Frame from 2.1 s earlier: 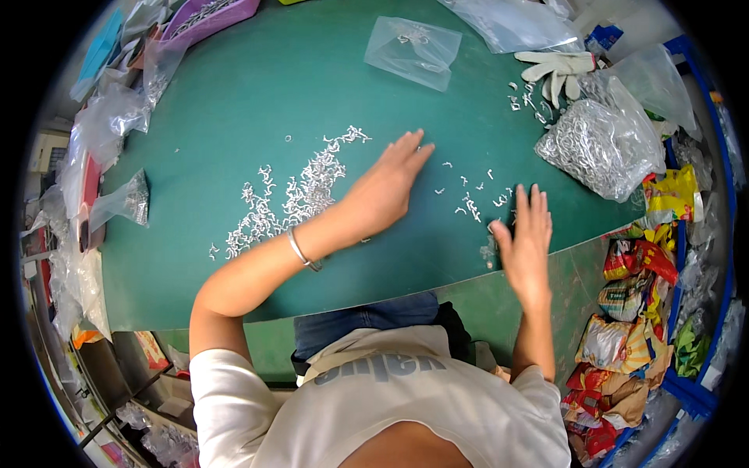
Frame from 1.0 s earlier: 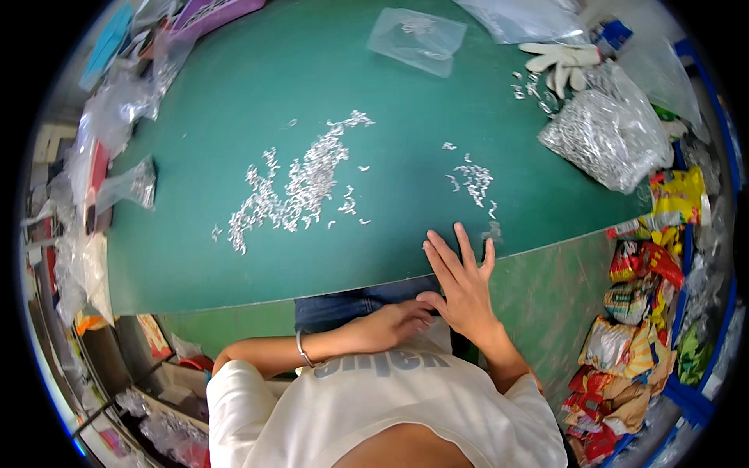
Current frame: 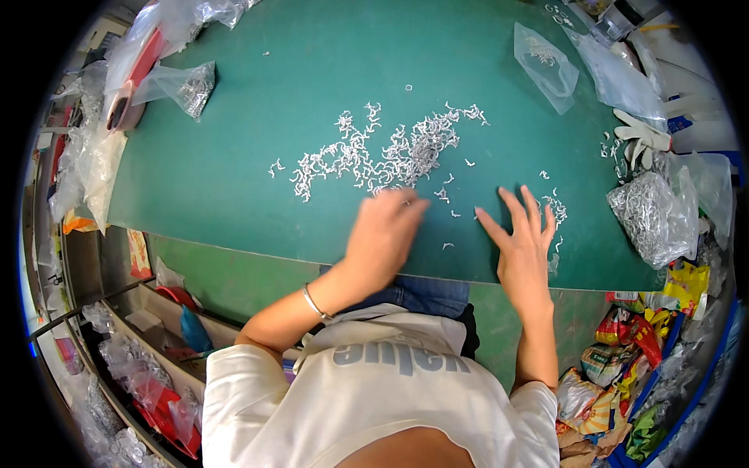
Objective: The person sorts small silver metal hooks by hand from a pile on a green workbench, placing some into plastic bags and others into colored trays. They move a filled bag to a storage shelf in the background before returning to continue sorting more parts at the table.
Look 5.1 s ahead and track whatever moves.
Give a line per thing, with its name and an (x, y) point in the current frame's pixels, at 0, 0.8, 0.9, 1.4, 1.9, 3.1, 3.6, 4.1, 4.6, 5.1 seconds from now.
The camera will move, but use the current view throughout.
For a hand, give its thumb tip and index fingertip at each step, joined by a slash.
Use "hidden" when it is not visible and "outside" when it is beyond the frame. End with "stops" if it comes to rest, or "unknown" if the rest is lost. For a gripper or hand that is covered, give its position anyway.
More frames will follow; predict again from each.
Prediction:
large pile of silver hooks: (392, 153) (392, 153) (392, 153) (392, 146) (365, 146) (374, 141) stops
left hand: (418, 227)/(430, 208) (452, 260)/(462, 236) (455, 264)/(468, 240) (389, 176)/(404, 158) (394, 169)/(418, 146) (434, 275)/(461, 254) (479, 173)/(497, 155) (485, 172)/(502, 162) (493, 175)/(501, 169) (485, 182)/(495, 174)
right hand: (508, 242)/(482, 213) (497, 247)/(471, 211) (495, 202)/(473, 163) (497, 165)/(492, 139) (514, 202)/(490, 171) (505, 201)/(504, 170) (531, 203)/(535, 180) (523, 203)/(530, 179) (525, 195)/(534, 174) (510, 236)/(520, 210)

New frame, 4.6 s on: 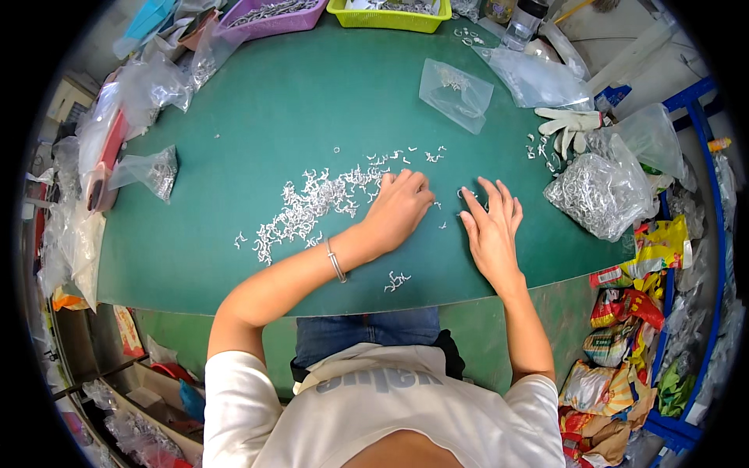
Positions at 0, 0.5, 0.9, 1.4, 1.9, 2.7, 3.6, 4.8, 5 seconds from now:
clear plastic bag of metal parts: hidden hidden hidden outside outside outside (401, 9) hidden hidden
left hand: (426, 208)/(432, 200) (419, 216)/(427, 206) (429, 234)/(435, 221) (419, 252)/(427, 234) (333, 126)/(328, 106) (338, 103)/(320, 75) (319, 98)/(305, 74) (326, 102)/(310, 78) (314, 110)/(301, 84)
right hand: (460, 217)/(463, 195) (454, 257)/(457, 231) (446, 275)/(448, 246) (425, 275)/(425, 244) (467, 62)/(468, 42) outside (373, 41)/(378, 37) (462, 305)/(462, 314) (456, 286)/(455, 296)

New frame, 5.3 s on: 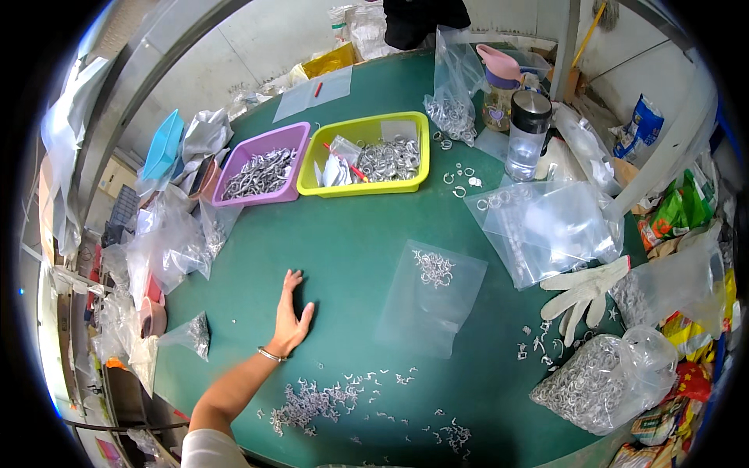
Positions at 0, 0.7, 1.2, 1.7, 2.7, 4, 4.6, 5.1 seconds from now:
large pile of silver hooks: (312, 404) (312, 404) (298, 395) (290, 401) (303, 390) (295, 391) (299, 382) (292, 383)
left hand: (311, 304)/(300, 278) (325, 311)/(322, 294) (347, 387)/(355, 372) (328, 387)/(328, 371) (360, 432)/(360, 426) (336, 385)/(333, 370) (339, 393)/(338, 375) (332, 395)/(323, 374)
right hand: (484, 403)/(484, 410) (496, 426)/(499, 428) (420, 443)/(425, 432) (401, 404)/(396, 386) (375, 418)/(376, 415) (366, 379)/(358, 368) (357, 364)/(354, 356) (490, 342)/(490, 336)

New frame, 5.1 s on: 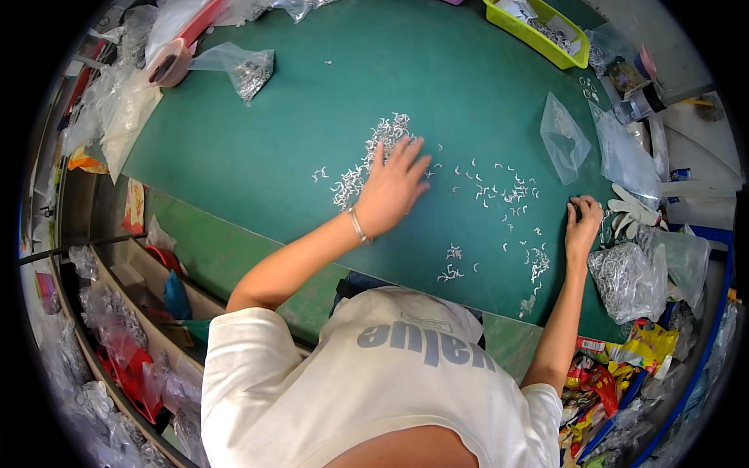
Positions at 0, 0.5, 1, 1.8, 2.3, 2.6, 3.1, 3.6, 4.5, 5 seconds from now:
left hand: (418, 182)/(425, 154) (382, 168)/(389, 139) (378, 203)/(392, 185) (405, 231)/(424, 203) (393, 205)/(409, 179) (385, 206)/(404, 178) (424, 274)/(449, 254) (405, 263)/(426, 245) (388, 228)/(388, 210) (388, 237)/(389, 223)
right hand: (572, 204)/(575, 198) (452, 202)/(445, 174) (453, 166)/(450, 155) (429, 180)/(422, 160) (459, 173)/(458, 161) (440, 189)/(437, 178) (455, 162)/(433, 143) (451, 226)/(431, 207) (395, 191)/(379, 176) (425, 246)/(411, 225)

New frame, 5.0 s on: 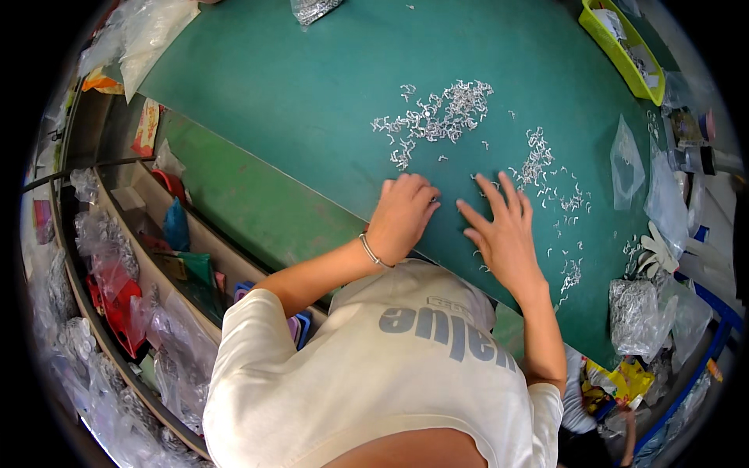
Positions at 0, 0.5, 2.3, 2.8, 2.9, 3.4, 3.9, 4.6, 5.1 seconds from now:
left hand: (435, 210)/(440, 195) (453, 249)/(477, 230) (499, 241)/(505, 237) (503, 229)/(507, 226) (507, 234)/(509, 232) (502, 233)/(507, 230) (500, 236)/(505, 232) (530, 274)/(535, 272) (530, 250)/(545, 243)
right hand: (471, 228)/(463, 203) (499, 269)/(503, 238) (518, 266)/(523, 249) (514, 269)/(520, 257) (517, 271)/(522, 262) (512, 267)/(519, 258) (512, 265)/(518, 258) (548, 286)/(557, 284) (555, 276)/(567, 272)

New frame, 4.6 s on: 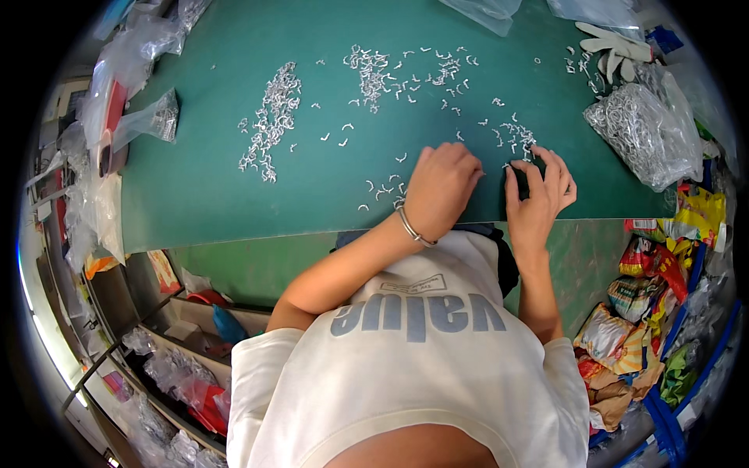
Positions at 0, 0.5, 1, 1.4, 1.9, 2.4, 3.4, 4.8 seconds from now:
small bunch of silver hooks: (518, 138) (517, 138) (514, 154) (526, 157) (519, 174) (485, 214) (470, 235) hidden
left hand: (474, 175)/(476, 169) (455, 152)/(463, 134) (479, 141)/(490, 109) (485, 139)/(503, 108) (484, 249)/(498, 255) (480, 194)/(500, 196) (478, 192)/(515, 210) (180, 159)/(193, 154)
right hand: (511, 173)/(517, 164) (508, 157)/(516, 143) (514, 139)/(506, 111) (539, 166)/(524, 143) (515, 183)/(508, 152) (493, 236)/(488, 212) (472, 244)/(469, 220) (432, 184)/(417, 161)

